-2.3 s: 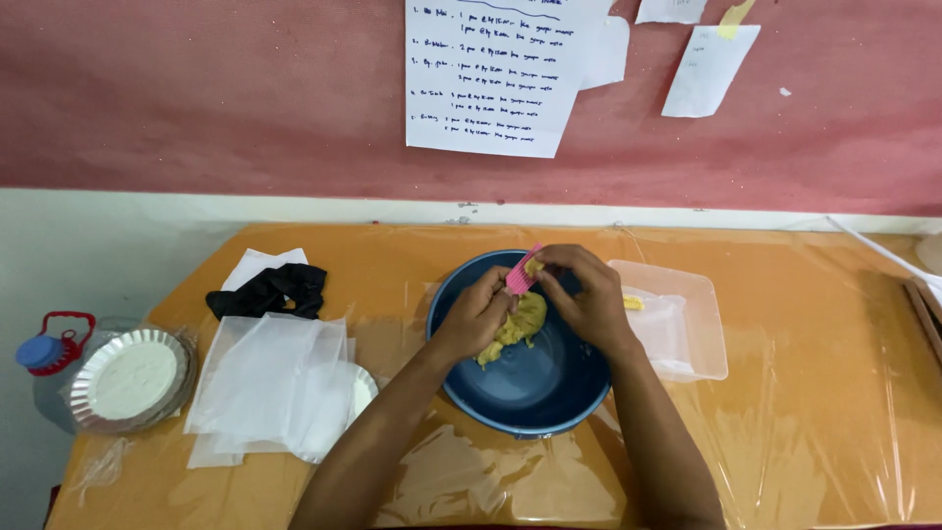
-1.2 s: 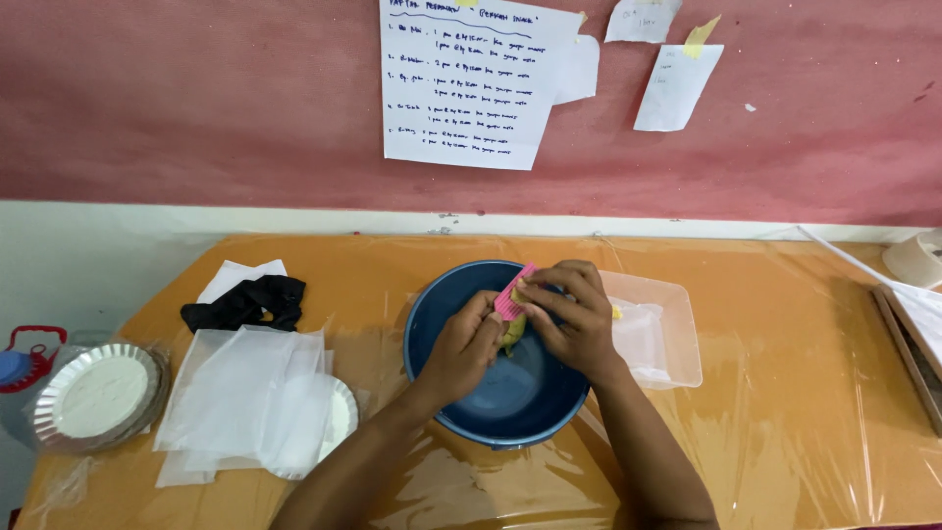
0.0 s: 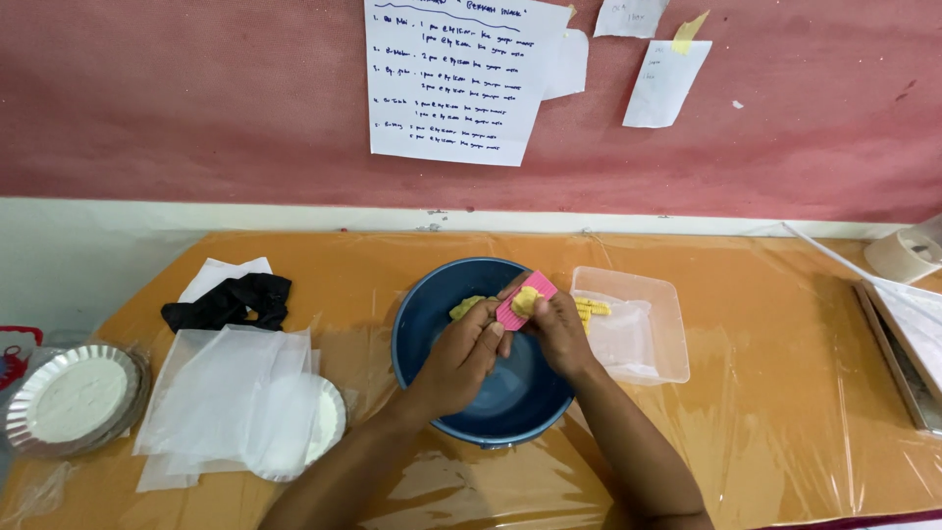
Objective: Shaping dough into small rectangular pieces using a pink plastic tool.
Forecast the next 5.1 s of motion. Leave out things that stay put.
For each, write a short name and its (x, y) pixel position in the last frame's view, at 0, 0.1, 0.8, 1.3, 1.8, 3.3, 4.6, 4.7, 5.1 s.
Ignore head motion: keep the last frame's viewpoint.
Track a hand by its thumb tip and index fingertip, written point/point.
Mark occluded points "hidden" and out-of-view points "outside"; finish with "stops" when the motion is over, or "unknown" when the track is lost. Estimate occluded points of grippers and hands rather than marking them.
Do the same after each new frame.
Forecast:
small piece of yellow dough: (525, 300) (527, 304) (545, 300) stops
left hand: (493, 320)/(516, 328) (496, 320)/(519, 329) (500, 324)/(518, 345) (502, 326)/(516, 350) (499, 323)/(512, 348) (499, 325)/(512, 349) (507, 328)/(514, 326) stops
right hand: (538, 296)/(498, 303) (527, 288)/(508, 304) (539, 292)/(527, 309) (521, 295)/(508, 327) (526, 294)/(513, 321) (511, 307)/(513, 319) (519, 298)/(522, 326) (520, 296)/(523, 326) (511, 291)/(507, 309)

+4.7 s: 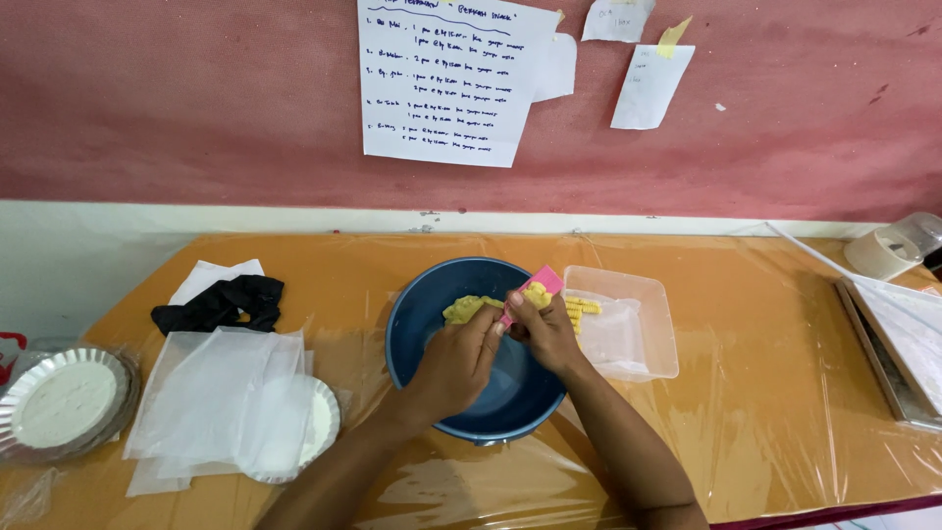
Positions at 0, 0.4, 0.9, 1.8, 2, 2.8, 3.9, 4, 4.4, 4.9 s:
pink ridged plastic tool: (536, 294) (534, 292) (529, 290) (527, 288) (525, 288) (528, 293) (517, 283) (505, 273) (504, 269) (461, 274)
small piece of yellow dough: (537, 294) (534, 294) (527, 294) (524, 292) (522, 292) (525, 298) (516, 283) (505, 273) (505, 266) (461, 272)
left hand: (501, 318)/(510, 327) (500, 320)/(510, 329) (497, 318)/(508, 328) (495, 314)/(504, 333) (494, 311)/(504, 333) (497, 321)/(504, 329) (487, 307)/(503, 331) (481, 307)/(496, 320) (465, 290)/(465, 302) (455, 279)/(457, 302)
right hand: (514, 294)/(517, 323) (505, 288)/(501, 305) (508, 305)/(509, 273) (509, 314)/(516, 251) (517, 293)/(510, 274) (521, 282)/(514, 280) (524, 299)/(506, 267) (493, 310)/(487, 293) (492, 288)/(486, 287) (482, 322)/(466, 316)

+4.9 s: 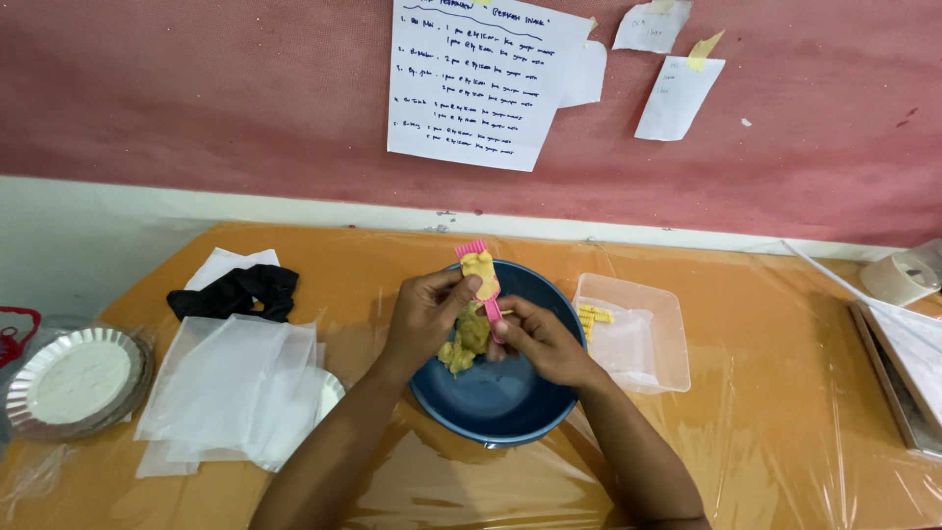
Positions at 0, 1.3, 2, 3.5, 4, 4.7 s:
left hand: (474, 280)/(475, 303) (493, 296)/(481, 315) (496, 294)/(500, 277) (485, 290)/(499, 271) (490, 296)/(500, 280) (485, 293)/(491, 274)
right hand: (498, 325)/(482, 318) (506, 313)/(491, 331) (505, 313)/(492, 334) (516, 315)/(508, 277) (516, 317)/(502, 285) (494, 321)/(487, 341)

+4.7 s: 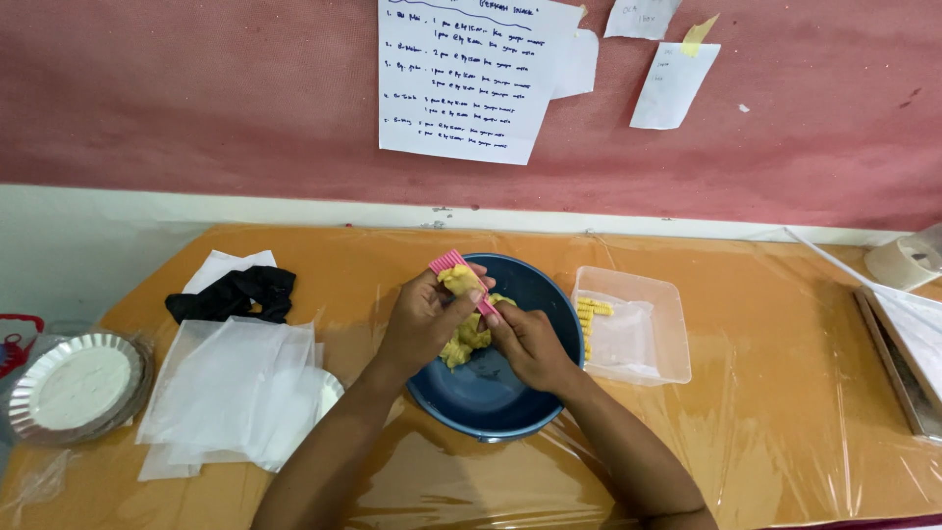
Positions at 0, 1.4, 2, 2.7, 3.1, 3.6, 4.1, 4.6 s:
pink ridged plastic tool: (464, 281) (462, 281) (457, 287) (458, 290) (461, 282) (460, 287) (477, 273) (496, 317)
small piece of yellow dough: (461, 281) (461, 279) (455, 286) (456, 290) (461, 281) (457, 287) (476, 268) (499, 315)
left hand: (478, 290)/(485, 271) (477, 294)/(464, 259) (463, 274)/(459, 269) (461, 270)/(455, 274) (466, 277)/(442, 253) (457, 273)/(441, 259) (490, 287)/(495, 293) (490, 338)/(495, 327)
right hand: (489, 317)/(482, 338) (495, 312)/(482, 339) (491, 315)/(481, 336) (491, 314)/(482, 334) (496, 310)/(487, 338) (495, 311)/(482, 337) (485, 319)/(490, 345) (508, 324)/(524, 301)

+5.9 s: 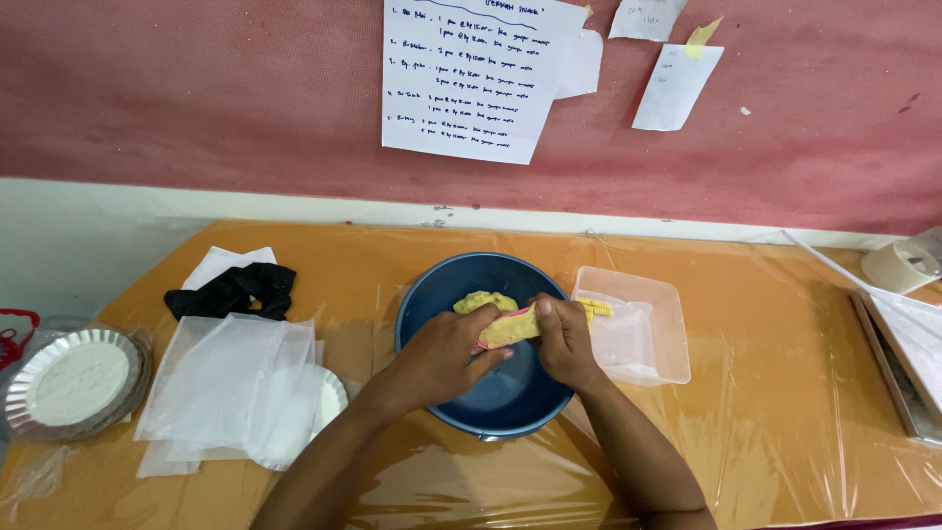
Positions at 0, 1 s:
pink ridged plastic tool: (508, 327) (483, 321)
small piece of yellow dough: (511, 328) (486, 323)
left hand: (509, 353)/(508, 324) (478, 349)/(472, 320)
right hand: (547, 299)/(533, 339) (536, 297)/(528, 284)

